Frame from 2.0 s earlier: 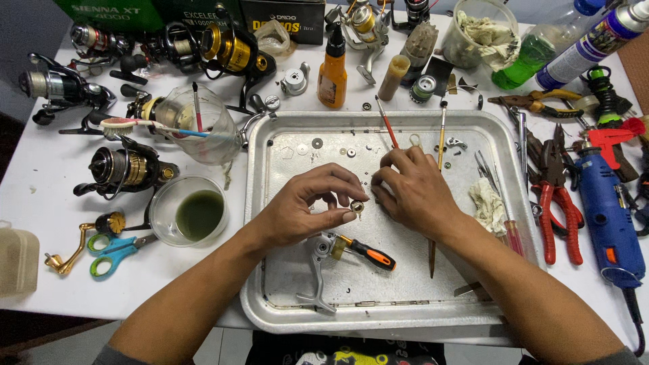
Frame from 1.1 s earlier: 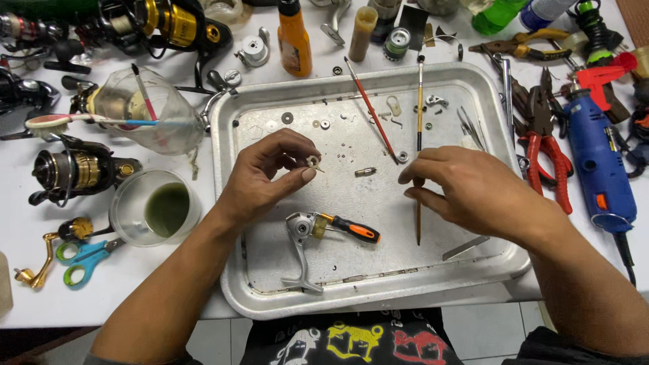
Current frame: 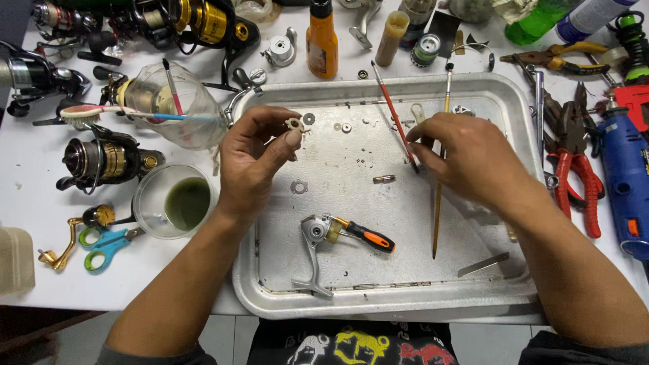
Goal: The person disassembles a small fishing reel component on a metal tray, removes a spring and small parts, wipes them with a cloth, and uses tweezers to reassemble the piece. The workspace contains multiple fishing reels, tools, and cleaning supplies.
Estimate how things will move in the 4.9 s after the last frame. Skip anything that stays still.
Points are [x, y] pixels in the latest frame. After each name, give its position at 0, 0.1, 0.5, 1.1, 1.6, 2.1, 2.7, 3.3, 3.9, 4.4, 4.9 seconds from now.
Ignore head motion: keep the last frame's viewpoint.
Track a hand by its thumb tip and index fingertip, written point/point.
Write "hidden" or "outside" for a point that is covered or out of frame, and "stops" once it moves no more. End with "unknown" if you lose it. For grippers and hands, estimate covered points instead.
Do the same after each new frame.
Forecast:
small cream plastic part with spring: [294, 125] [294, 122] [304, 122] [309, 130] [328, 154] [341, 180] [343, 173] stops
small metal ring sleeve: [293, 124] [293, 121] [303, 121] [308, 129] [327, 153] [340, 179] [342, 172] stops
metal tweezers: [500, 137] [500, 137] [500, 137] [500, 137] [496, 120] [402, 145] [392, 150] [387, 158] [385, 163] [384, 162] [383, 168]
crumpled white cloth: [498, 183] [498, 183] [498, 183] [499, 198] [478, 216] stops
left hand: [296, 135]/[289, 114] [296, 134]/[292, 118] [307, 133]/[302, 119] [311, 140]/[308, 123] [329, 164]/[331, 149] [342, 188]/[350, 170] [340, 178]/[349, 167] [343, 179]/[352, 166] stops
right hand: [415, 147]/[413, 141] [417, 143]/[415, 133] [506, 176]/[527, 143] [494, 159]/[492, 159] [500, 134]/[512, 129] [411, 152]/[411, 136] [398, 153]/[392, 144] [388, 159]/[385, 153] [384, 164]/[381, 158] [384, 162]/[381, 157] [377, 170]/[375, 164]

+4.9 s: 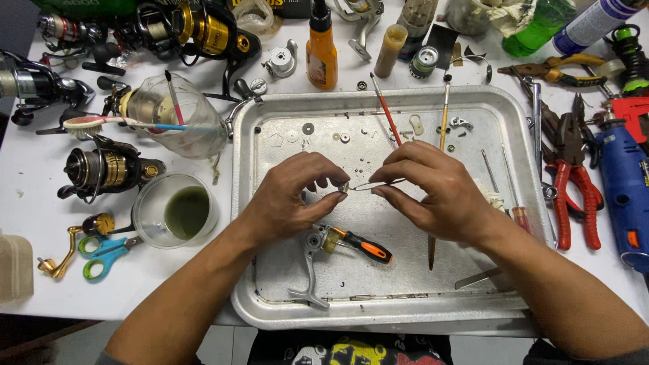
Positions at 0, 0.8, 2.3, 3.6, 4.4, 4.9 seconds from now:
metal tweezers: [379, 185] [373, 193] [359, 208] [376, 190] [373, 203] [367, 221]
right hand: [375, 185]/[372, 179] [367, 192]/[365, 186] [364, 214]/[363, 206] [371, 192]/[368, 185] [371, 207]/[370, 200] [366, 229]/[374, 221]

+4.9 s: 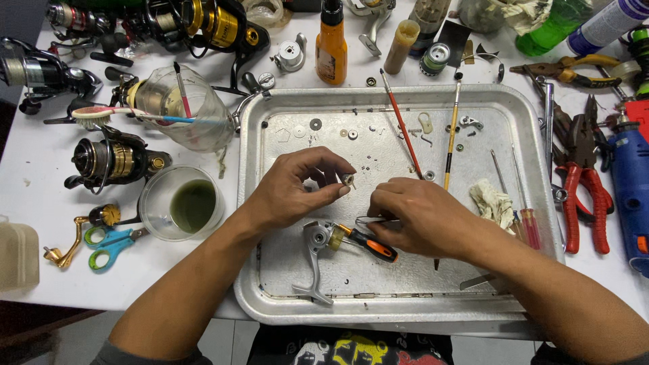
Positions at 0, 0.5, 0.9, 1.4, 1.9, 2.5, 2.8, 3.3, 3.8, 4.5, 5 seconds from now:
small cream plastic part with spring: [349, 180] [349, 180] [349, 182] [350, 184] [354, 190] stops
small metal ring sleeve: [348, 179] [348, 179] [348, 181] [349, 183] [353, 190] stops
metal tweezers: [373, 219] [373, 214] [373, 221] [381, 213] [387, 199] [385, 202] [385, 202] [384, 202] [382, 202] [382, 203] [397, 173]
left hand: [348, 188]/[353, 171] [347, 188]/[354, 170] [347, 190]/[354, 172] [349, 193]/[355, 175] [351, 198]/[360, 181] stops
right hand: [372, 227]/[380, 219] [378, 222]/[383, 215] [372, 228]/[378, 221] [376, 220]/[382, 214] [374, 199]/[380, 198] [372, 203]/[377, 200] [371, 203]/[376, 200] [372, 202]/[375, 200] [372, 203]/[370, 197] [372, 203]/[370, 199] [397, 180]/[385, 157]

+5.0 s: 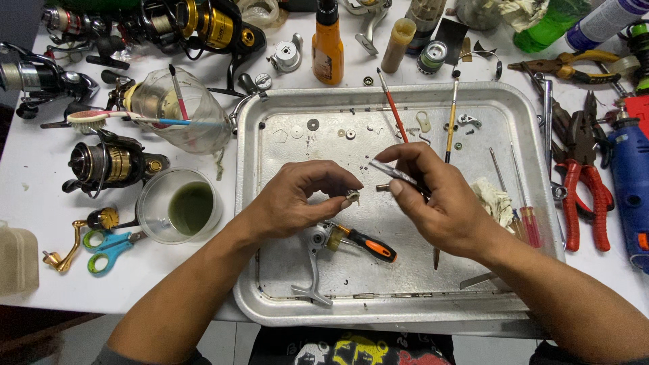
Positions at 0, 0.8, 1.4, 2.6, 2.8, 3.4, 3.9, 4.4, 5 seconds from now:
small cream plastic part with spring: [353, 196] [356, 198] [354, 192] [356, 193] [357, 194] [358, 195] [358, 196] [348, 183] [346, 181]
small metal ring sleeve: [352, 195] [355, 197] [353, 191] [355, 192] [356, 193] [357, 194] [357, 195] [347, 182] [345, 180]
metal tweezers: [394, 173] [393, 174] [395, 173] [393, 179] [394, 180] [395, 180] [397, 183] [389, 193] [380, 210]
left hand: [348, 202]/[359, 186] [353, 204]/[367, 187] [350, 198]/[365, 182] [351, 195]/[360, 180] [350, 197]/[356, 184] [351, 201]/[355, 185] [351, 206]/[353, 190] [344, 194]/[344, 177] [344, 192]/[341, 179]
right hand: [394, 181]/[382, 157] [365, 201]/[371, 180] [371, 198]/[373, 179] [365, 204]/[361, 190] [366, 206]/[363, 190] [366, 205]/[363, 190] [365, 203]/[364, 190] [369, 201]/[368, 180] [375, 224]/[365, 193]

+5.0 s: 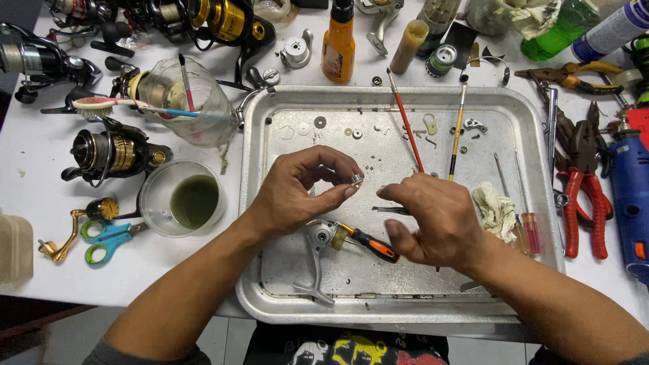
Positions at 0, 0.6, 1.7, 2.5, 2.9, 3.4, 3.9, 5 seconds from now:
small cream plastic part with spring: [357, 179] [352, 174] [355, 181] [355, 183] [356, 185] [353, 181] [356, 186] [360, 200]
small metal ring sleeve: [356, 178] [351, 173] [354, 179] [354, 182] [355, 184] [352, 180] [355, 185] [359, 199]
metal tweezers: [391, 210] [383, 192] [381, 198] [370, 194] [373, 195] [374, 193] [371, 197] [427, 213]
left hand: [355, 191]/[352, 177] [351, 185]/[346, 173] [354, 192]/[346, 180] [354, 195]/[347, 184] [356, 197]/[348, 186] [353, 192]/[346, 180] [355, 199]/[347, 187] [359, 210]/[361, 190]
right hand: [387, 223]/[377, 192] [383, 197]/[380, 189] [379, 209]/[375, 199] [378, 211]/[373, 203] [380, 212]/[373, 203] [382, 216]/[379, 205] [378, 217]/[372, 209] [413, 210]/[398, 203]

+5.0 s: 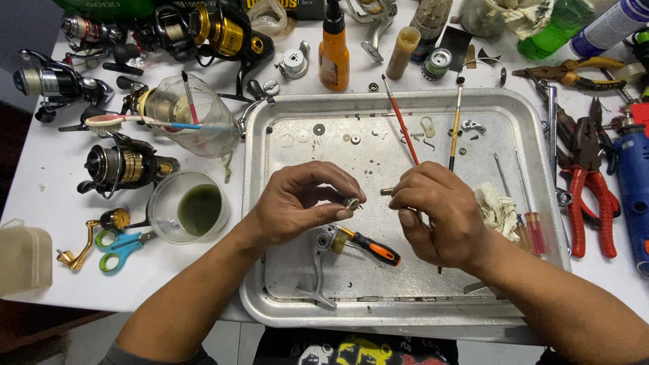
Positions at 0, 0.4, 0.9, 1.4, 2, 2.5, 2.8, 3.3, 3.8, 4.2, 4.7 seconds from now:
small cream plastic part with spring: [353, 204] [361, 208] [360, 202] [365, 198] [369, 194] [377, 191] [379, 188] [379, 186] [366, 201] [355, 184] [360, 192]
metal tweezers: [417, 215] [402, 232] [410, 206] [409, 196] [411, 190] [416, 184] [418, 180] [417, 174] [404, 185] [391, 214] [388, 216]
left hand: [353, 214]/[354, 194] [356, 217]/[356, 184] [354, 212]/[356, 183] [357, 210]/[357, 185] [355, 207]/[356, 185] [356, 210]/[358, 186] [353, 205]/[355, 185] [361, 214]/[364, 201] [363, 202]/[367, 193] [352, 188]/[356, 182] [357, 201]/[361, 190]
right hand: [402, 212]/[389, 206] [364, 210]/[359, 193] [365, 211]/[360, 191] [369, 208]/[368, 188] [372, 201]/[372, 183] [382, 196]/[376, 182] [383, 191]/[377, 177] [386, 192]/[379, 184] [373, 204]/[366, 197] [396, 219]/[382, 203] [395, 220]/[392, 212]

